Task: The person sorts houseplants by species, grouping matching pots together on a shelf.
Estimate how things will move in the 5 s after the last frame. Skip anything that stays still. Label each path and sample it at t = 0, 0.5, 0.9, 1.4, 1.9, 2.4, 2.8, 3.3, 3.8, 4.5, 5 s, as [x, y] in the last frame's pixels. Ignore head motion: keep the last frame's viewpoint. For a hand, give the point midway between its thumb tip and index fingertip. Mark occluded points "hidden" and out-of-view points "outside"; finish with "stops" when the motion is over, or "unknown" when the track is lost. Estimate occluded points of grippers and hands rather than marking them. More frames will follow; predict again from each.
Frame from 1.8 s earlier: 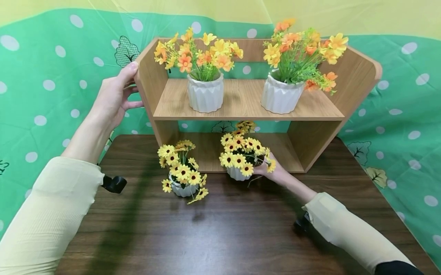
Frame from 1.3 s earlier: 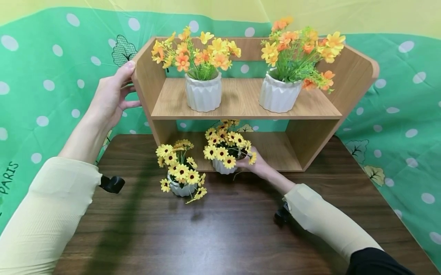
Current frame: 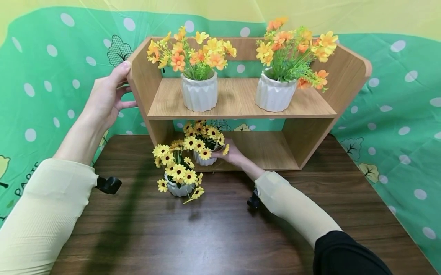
right hand: [215, 148] [213, 150] [213, 149] [213, 149] [220, 147] [226, 152] [230, 156] [236, 158] [235, 167] [218, 174] [209, 176]

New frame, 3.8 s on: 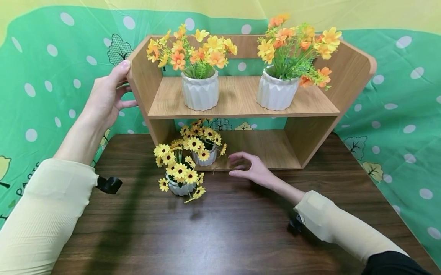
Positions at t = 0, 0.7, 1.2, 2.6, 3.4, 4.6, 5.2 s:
yellow daisies in white pot: [180, 173] [180, 173] [180, 173] [180, 174] [182, 175] [204, 190] [238, 180]
right hand: [237, 166] [219, 173] [210, 175] [191, 173] [200, 172] [213, 185] [253, 180]

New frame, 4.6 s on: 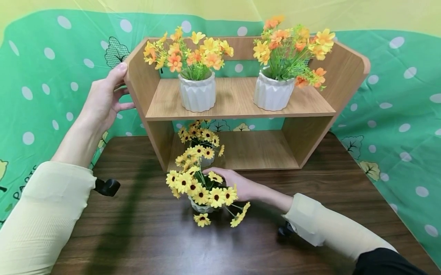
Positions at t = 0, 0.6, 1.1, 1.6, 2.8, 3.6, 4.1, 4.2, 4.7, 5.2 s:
yellow daisies in white pot: [202, 191] [236, 181] [255, 167] [262, 152] [260, 145] stops
left hand: [136, 65] [137, 65] [136, 65] [136, 65] [136, 65] [136, 65] [136, 65] [136, 65] [136, 68] [138, 84]
right hand: [211, 186] [251, 181] [269, 169] [278, 152] [269, 146] [267, 148] [268, 148] [268, 148] [282, 145] [291, 133]

